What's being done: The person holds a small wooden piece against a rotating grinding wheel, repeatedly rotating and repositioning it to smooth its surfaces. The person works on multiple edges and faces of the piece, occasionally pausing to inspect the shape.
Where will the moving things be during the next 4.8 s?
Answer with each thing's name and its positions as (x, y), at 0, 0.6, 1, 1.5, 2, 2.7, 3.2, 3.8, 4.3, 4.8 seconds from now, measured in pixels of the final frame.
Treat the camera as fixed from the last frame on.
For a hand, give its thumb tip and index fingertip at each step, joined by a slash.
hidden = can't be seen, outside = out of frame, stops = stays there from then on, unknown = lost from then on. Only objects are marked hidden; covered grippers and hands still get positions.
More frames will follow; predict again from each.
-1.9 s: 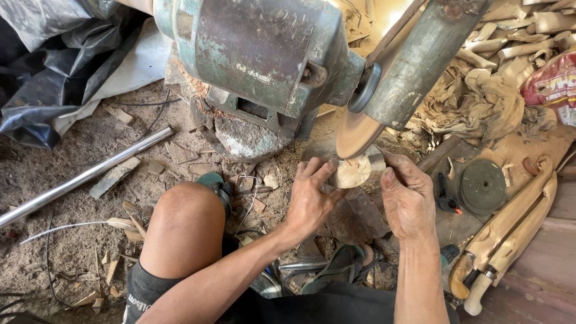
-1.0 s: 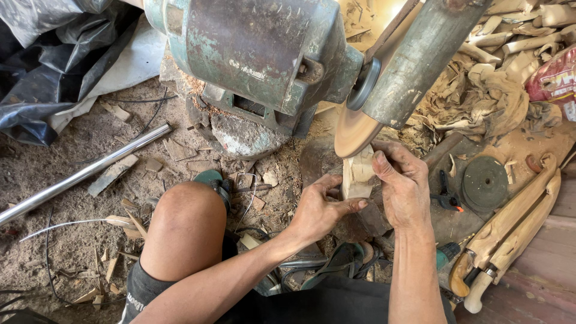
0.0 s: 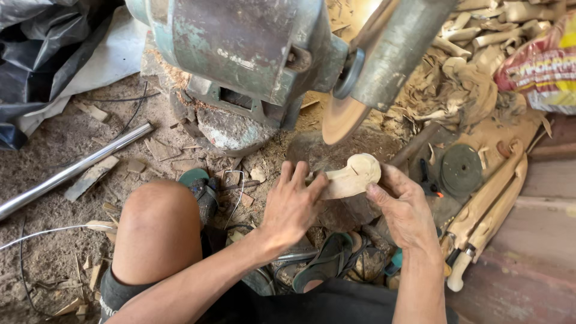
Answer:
pale curved wooden handle: (348, 179) (360, 199) (355, 192) (341, 169) (330, 156) (331, 153) (330, 154) (333, 160) (340, 165) (341, 172)
left hand: (318, 202)/(322, 179) (337, 232)/(335, 202) (337, 217)/(324, 188) (297, 187)/(309, 157) (299, 172)/(304, 146) (301, 166)/(306, 141) (304, 170)/(309, 145) (331, 189)/(314, 158) (339, 201)/(332, 180) (346, 211)/(344, 187)
right hand: (372, 186)/(368, 163) (400, 195)/(396, 164) (399, 188)/(395, 166) (367, 183)/(367, 152) (350, 170)/(355, 138) (347, 166)/(355, 134) (346, 165)/(354, 134) (347, 155)/(348, 131) (352, 160)/(354, 127) (350, 177)/(351, 128)

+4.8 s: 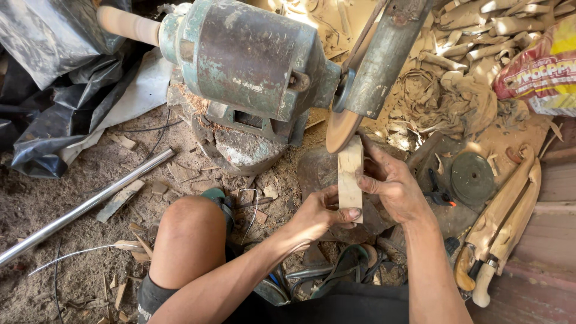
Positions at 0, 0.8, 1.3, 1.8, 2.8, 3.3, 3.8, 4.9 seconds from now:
pale curved wooden handle: (350, 177) (352, 172) (352, 170) (351, 171) (350, 159) (350, 163) (354, 147) (358, 142)
left hand: (357, 214)/(354, 193) (360, 197)/(358, 186) (359, 195)/(353, 187) (363, 208)/(358, 190) (355, 186)/(348, 171) (354, 211)/(361, 196) (354, 177)/(359, 172) (358, 155)/(359, 156)
right hand: (359, 180)/(358, 137) (360, 160)/(360, 128) (363, 154)/(359, 127) (360, 158)/(362, 124) (363, 137)/(357, 120) (363, 144)/(359, 120) (370, 122)/(367, 111) (376, 109)/(372, 97)

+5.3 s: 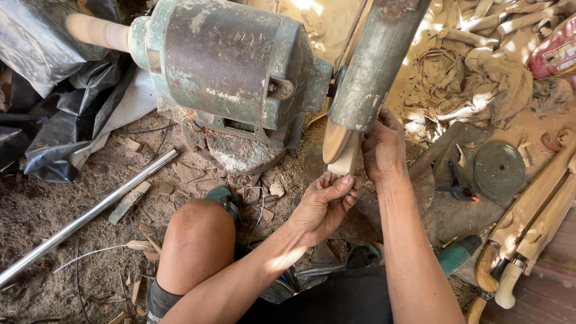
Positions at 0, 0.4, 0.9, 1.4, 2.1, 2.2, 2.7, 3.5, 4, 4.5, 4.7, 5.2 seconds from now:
pale curved wooden handle: (347, 154) (340, 164) (336, 186) (337, 178) (342, 164) (343, 162) (352, 154) (352, 152) (344, 159) (338, 176) stops
left hand: (347, 177)/(349, 173) (341, 192)/(345, 194) (343, 224)/(347, 223) (343, 217)/(347, 217) (348, 200)/(349, 197) (348, 195)/(349, 190) (356, 175)/(355, 170) (356, 170)/(354, 167) (344, 184)/(347, 186) (340, 210)/(346, 211) (342, 222)/(346, 222) (345, 224)/(346, 219)
right hand: (366, 114)/(364, 104) (352, 137)/(355, 113) (343, 172)/(351, 132) (347, 155)/(353, 125) (355, 134)/(358, 112) (358, 130)/(361, 108) (373, 110)/(370, 101) (373, 107)/(369, 97) (357, 127)/(362, 104) (346, 162)/(355, 124) (344, 175)/(354, 131) (347, 159)/(355, 126)

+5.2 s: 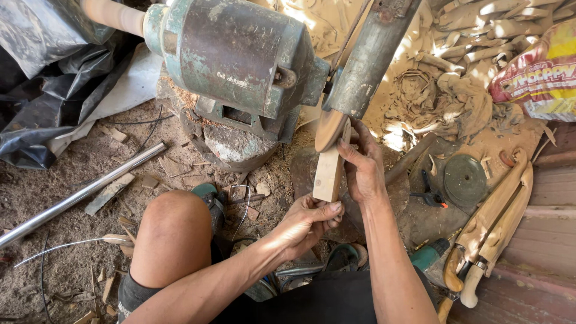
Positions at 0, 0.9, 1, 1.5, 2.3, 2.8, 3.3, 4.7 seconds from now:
pale curved wooden handle: (330, 166) (338, 150) (342, 148) (345, 144) (334, 147) (340, 173) (356, 197) (334, 180)
left hand: (337, 205)/(337, 202) (343, 177)/(344, 173) (345, 172)/(345, 166) (348, 161)/(347, 159) (338, 180)/(336, 182) (335, 216)/(328, 196) (327, 236)/(326, 197) (337, 210)/(334, 189)
right hand: (341, 144)/(348, 119) (357, 121)/(358, 106) (362, 116)/(360, 103) (365, 107)/(360, 98) (349, 122)/(351, 107) (361, 166)/(359, 131) (375, 213)/(383, 158) (344, 164)/(344, 135)

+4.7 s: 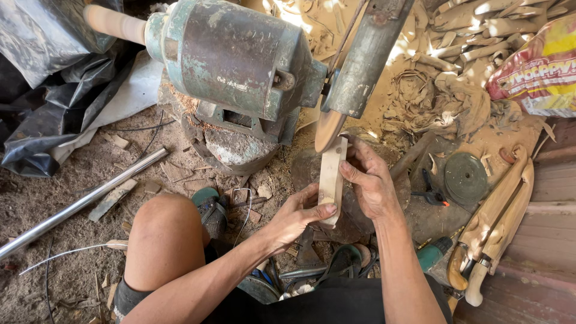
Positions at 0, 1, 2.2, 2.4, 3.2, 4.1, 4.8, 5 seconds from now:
pale curved wooden handle: (332, 180) (332, 175) (335, 161) (335, 168) (332, 170) (336, 160) (332, 175) (330, 178)
left hand: (335, 209)/(332, 189) (333, 206)/(331, 185) (333, 182)/(334, 170) (334, 197)/(333, 179) (331, 196)/(331, 180) (338, 173)/(338, 164) (334, 209)/(331, 188) (334, 211)/(330, 188)
right hand: (341, 164)/(341, 135) (340, 162)/(341, 131) (346, 139)/(347, 115) (343, 151)/(344, 123) (340, 153)/(342, 127) (347, 129)/(348, 110) (338, 160)/(340, 130) (338, 162)/(340, 132)

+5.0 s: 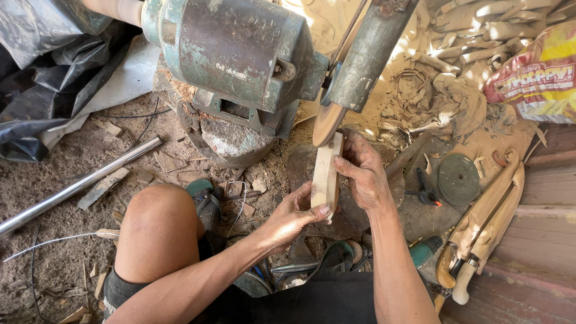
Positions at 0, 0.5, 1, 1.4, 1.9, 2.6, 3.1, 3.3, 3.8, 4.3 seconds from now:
pale curved wooden handle: (326, 176) (329, 166) (336, 165) (343, 175) (332, 160) (331, 157) (331, 153) (332, 151) (333, 152) (330, 160)
left hand: (329, 209)/(325, 187) (330, 190)/(331, 174) (343, 209)/(326, 176) (343, 227)/(335, 186) (338, 200)/(333, 172) (339, 181)/(337, 161) (342, 178)/(338, 157) (343, 175)/(339, 155) (342, 173)/(339, 155) (339, 192)/(339, 170)
right hand: (334, 160)/(337, 130) (339, 143)/(342, 119) (356, 151)/(353, 128) (350, 181)/(366, 133) (344, 147)/(348, 113) (344, 130)/(346, 109) (344, 123)/(344, 108) (347, 120)/(346, 106) (349, 121)/(349, 106) (341, 134)/(346, 111)

